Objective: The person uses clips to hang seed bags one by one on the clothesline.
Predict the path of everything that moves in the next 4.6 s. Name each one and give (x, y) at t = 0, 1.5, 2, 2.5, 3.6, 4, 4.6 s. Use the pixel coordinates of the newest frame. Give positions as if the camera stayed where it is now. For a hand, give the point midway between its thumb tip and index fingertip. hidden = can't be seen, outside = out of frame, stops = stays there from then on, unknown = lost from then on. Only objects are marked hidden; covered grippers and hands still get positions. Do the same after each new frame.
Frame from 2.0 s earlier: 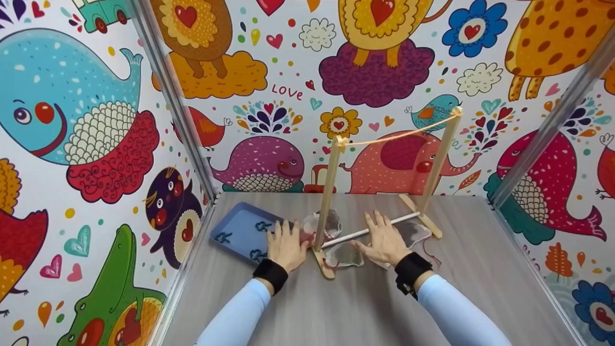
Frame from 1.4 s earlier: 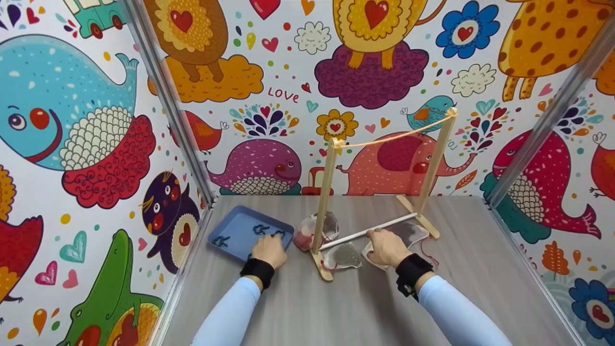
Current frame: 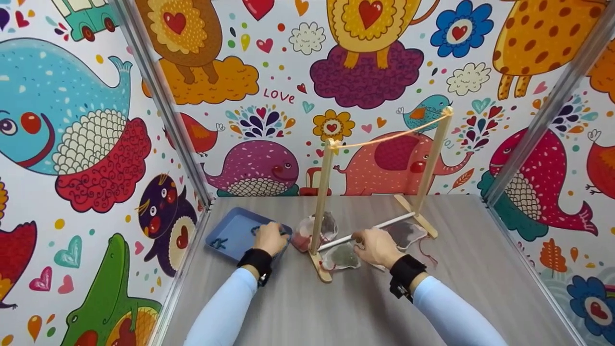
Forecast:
green seed bag: (340, 258) hidden (342, 246) (344, 190) (340, 171) (342, 171) (351, 185)
green clip: hidden (345, 235) (354, 229) (355, 213) (353, 142) (349, 150) (356, 169)
right hand: (353, 248) (353, 246) (363, 239) (366, 224) (366, 145) (361, 154) (367, 173)

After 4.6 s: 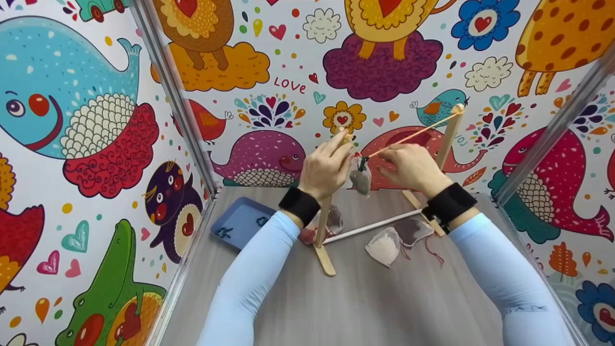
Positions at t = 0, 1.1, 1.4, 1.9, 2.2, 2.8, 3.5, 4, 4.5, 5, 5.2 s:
pink seed bag: (307, 234) (307, 234) (307, 234) (307, 234) (307, 234) hidden hidden (311, 222) (312, 227) (310, 239) (307, 223)
green clip: (275, 246) (275, 246) (278, 245) (278, 246) (278, 244) (320, 217) (342, 226) (353, 237) (353, 240) stops
left hand: (350, 155) (276, 244) (274, 252) (274, 251) (276, 246) (326, 224) (334, 221) (314, 238) (314, 247) (306, 252) (304, 235)
right hand: (378, 168) (387, 219) (384, 223) (381, 227) (379, 229) (351, 235) (349, 241) (363, 249) (364, 253) stops

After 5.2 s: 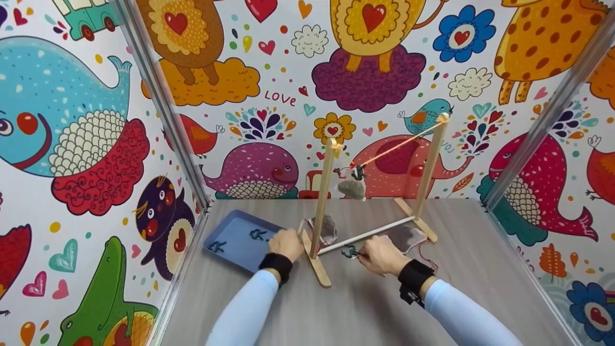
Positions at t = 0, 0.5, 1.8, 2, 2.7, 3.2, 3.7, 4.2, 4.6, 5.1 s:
pink seed bag: (301, 234) (302, 181) (341, 166) (341, 164) (343, 168) (344, 187) stops
green clip: (351, 251) (350, 234) (356, 154) (354, 154) (351, 165) stops
left hand: (298, 246) (299, 191) (333, 177) (333, 177) (336, 182) (320, 192) (275, 224) (239, 256) (234, 258) (239, 257)
right hand: (362, 264) (362, 248) (370, 162) (366, 159) (360, 166) (375, 181) (383, 218) (382, 248) (384, 255) (381, 256)

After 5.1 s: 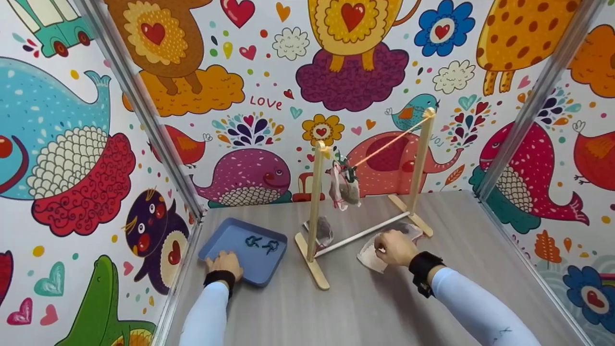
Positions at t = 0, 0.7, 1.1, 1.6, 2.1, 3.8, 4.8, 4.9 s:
dark seed bag: (323, 232) (323, 232) (323, 232) (323, 232) (323, 232) (324, 237) (349, 241) (360, 246)
green clip: hidden hidden hidden (311, 253) (329, 249) (352, 259) (360, 264) (361, 265)
left hand: (235, 266) (258, 270) (269, 261) (307, 254) (332, 262) (337, 251) (345, 241) (356, 237)
right hand: (378, 255) (373, 259) (365, 261) (343, 264) (337, 255) (367, 267) stops

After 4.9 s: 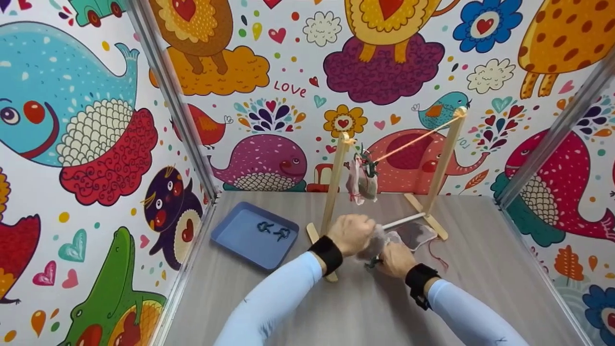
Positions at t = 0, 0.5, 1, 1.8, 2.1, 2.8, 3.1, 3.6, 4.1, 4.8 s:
dark seed bag: (374, 242) (404, 183) (386, 179) (388, 182) (388, 183) (384, 191) (382, 199) (385, 192) stops
green clip: (373, 261) (371, 257) (375, 231) (401, 157) (402, 155) (400, 164) (402, 172) (391, 170) stops
left hand: (370, 233) (399, 169) (382, 162) (387, 165) (387, 165) (389, 169) (390, 174) (370, 185) (285, 220) (277, 245)
right hand: (381, 266) (383, 265) (384, 242) (411, 165) (412, 161) (405, 172) (403, 175) (397, 179) (411, 206) (404, 247)

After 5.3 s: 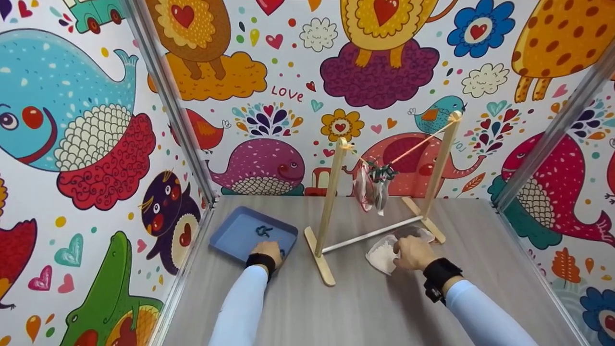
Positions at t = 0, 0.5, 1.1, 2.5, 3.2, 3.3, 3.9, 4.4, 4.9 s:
white seed bag: (381, 256) (381, 256) (381, 256) (381, 256) (379, 258) (373, 264) (356, 273) (369, 272) (390, 218)
green clip: (282, 253) (298, 250) (321, 245) (384, 252) (396, 254) (396, 255) (389, 259) (390, 261) (392, 255)
left hand: (279, 255) (280, 260) (322, 243) (371, 287) (374, 280) (368, 280) (367, 287) (362, 280) (384, 226)
right hand: (396, 262) (390, 268) (361, 266) (392, 267) (402, 271) (402, 271) (396, 273) (397, 274) (398, 269)

